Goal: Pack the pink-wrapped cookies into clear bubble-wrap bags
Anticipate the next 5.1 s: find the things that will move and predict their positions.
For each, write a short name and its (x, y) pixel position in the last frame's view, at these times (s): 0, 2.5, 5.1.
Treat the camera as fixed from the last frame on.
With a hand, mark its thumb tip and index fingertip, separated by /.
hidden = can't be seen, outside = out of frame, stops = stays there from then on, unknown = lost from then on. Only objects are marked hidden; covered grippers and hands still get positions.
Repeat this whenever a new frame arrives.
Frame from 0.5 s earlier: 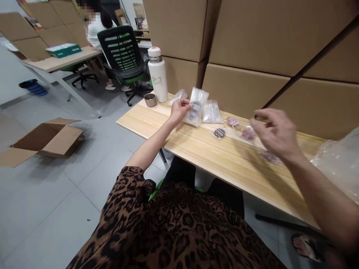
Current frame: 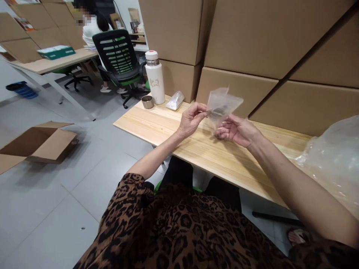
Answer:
left hand: (210, 113)/(205, 114) (215, 102)/(213, 106) (171, 102)/(173, 101)
right hand: (225, 114)/(221, 120) (261, 121)/(261, 127) unknown

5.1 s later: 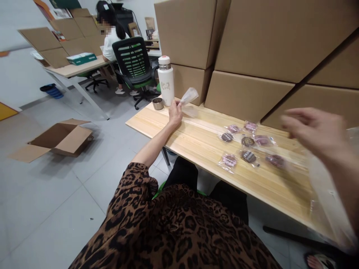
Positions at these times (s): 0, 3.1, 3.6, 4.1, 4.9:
clear bubble-wrap bag: hidden hidden hidden (224, 141) (164, 154)
pink-wrapped cookie: (229, 160) (235, 151) (202, 142) (165, 131) (142, 142)
left hand: (180, 103)/(182, 102) (238, 156)/(240, 149) (251, 148)/(234, 112) (169, 130)/(165, 126) (151, 133)/(152, 130)

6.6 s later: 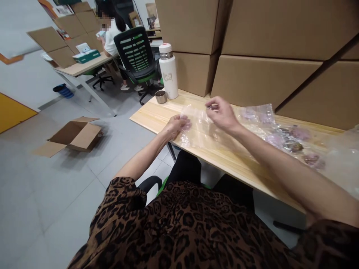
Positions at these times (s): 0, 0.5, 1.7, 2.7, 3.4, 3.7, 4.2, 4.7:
clear bubble-wrap bag: (227, 129) (235, 129) (235, 154) (233, 152) (235, 147) (239, 143) (246, 142) (250, 140)
pink-wrapped cookie: (185, 125) (189, 126) (190, 130) (190, 130) (189, 131) (192, 133) hidden hidden
brown wrapped cookie: (212, 107) (195, 119) hidden hidden hidden hidden hidden hidden
pink-wrapped cookie: hidden hidden (246, 113) (233, 110) (194, 125) (197, 123) hidden hidden
left hand: (189, 122)/(186, 117) (194, 117)/(194, 116) (198, 125)/(197, 125) (199, 125)/(197, 124) (196, 122)/(198, 122) (200, 125)/(199, 124) (203, 116)/(203, 125) (208, 121)/(202, 121)
right hand: (207, 110)/(206, 106) (197, 113)/(197, 100) (243, 116)/(242, 114) (233, 114)/(234, 116) (201, 126)/(193, 122) (201, 124)/(198, 119) (198, 128)/(197, 123) (204, 130)/(202, 128)

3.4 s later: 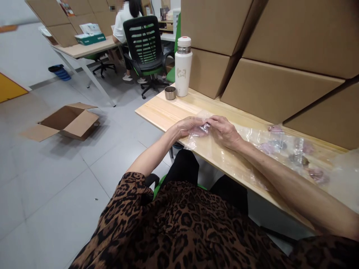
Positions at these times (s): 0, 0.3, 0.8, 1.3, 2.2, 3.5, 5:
clear bubble-wrap bag: (244, 153) (249, 150) (258, 150) (261, 148) (258, 154) (247, 146) (243, 148)
left hand: (206, 123)/(208, 123) (211, 127)/(210, 126) (215, 118)/(215, 127) (220, 123)/(213, 123) (235, 126)/(235, 131) (237, 129)/(236, 134) (250, 132)/(240, 131)
right hand: (210, 128)/(203, 123) (212, 126)/(208, 121) (211, 129)/(207, 124) (215, 133)/(211, 130) (237, 135)/(233, 137) (239, 144)/(241, 128) (243, 149)/(237, 136)

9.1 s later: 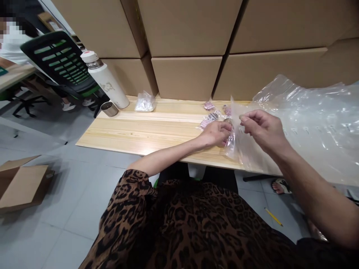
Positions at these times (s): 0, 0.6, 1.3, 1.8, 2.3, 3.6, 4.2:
clear bubble-wrap bag with printed marks: (280, 138) (280, 136) (292, 138) (241, 125) (176, 138) (188, 137) (187, 141)
pink-wrapped cookie: (229, 138) (222, 136) (239, 134) (197, 122) (140, 140) (162, 139) (160, 138)
pink-wrapped cookie: (205, 123) (205, 123) (205, 123) (206, 124) (207, 125) (158, 131) hidden
left hand: (231, 135)/(234, 132) (223, 132)/(226, 128) (240, 130)/(243, 128) (202, 113)/(202, 102) (135, 135)/(136, 126) (158, 124)/(162, 127) (158, 130)/(157, 132)
right hand: (236, 119)/(240, 123) (269, 163)/(263, 158) unknown

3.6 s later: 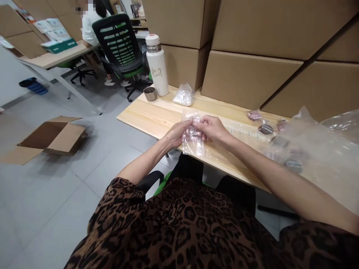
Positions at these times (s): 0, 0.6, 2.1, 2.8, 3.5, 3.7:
clear bubble-wrap bag with printed marks: (224, 140) (221, 144) (218, 144) (216, 148) (215, 145) (217, 145)
left hand: (194, 119)/(198, 122) (192, 125)/(192, 126) (200, 128)/(197, 123) (212, 134)/(215, 128) (210, 134)/(209, 129) (201, 115)/(213, 122)
right hand: (186, 124)/(198, 126) (246, 116)/(253, 116) (206, 123)/(199, 130) (212, 129)/(207, 138) (200, 147)/(204, 128) (201, 146)/(205, 124)

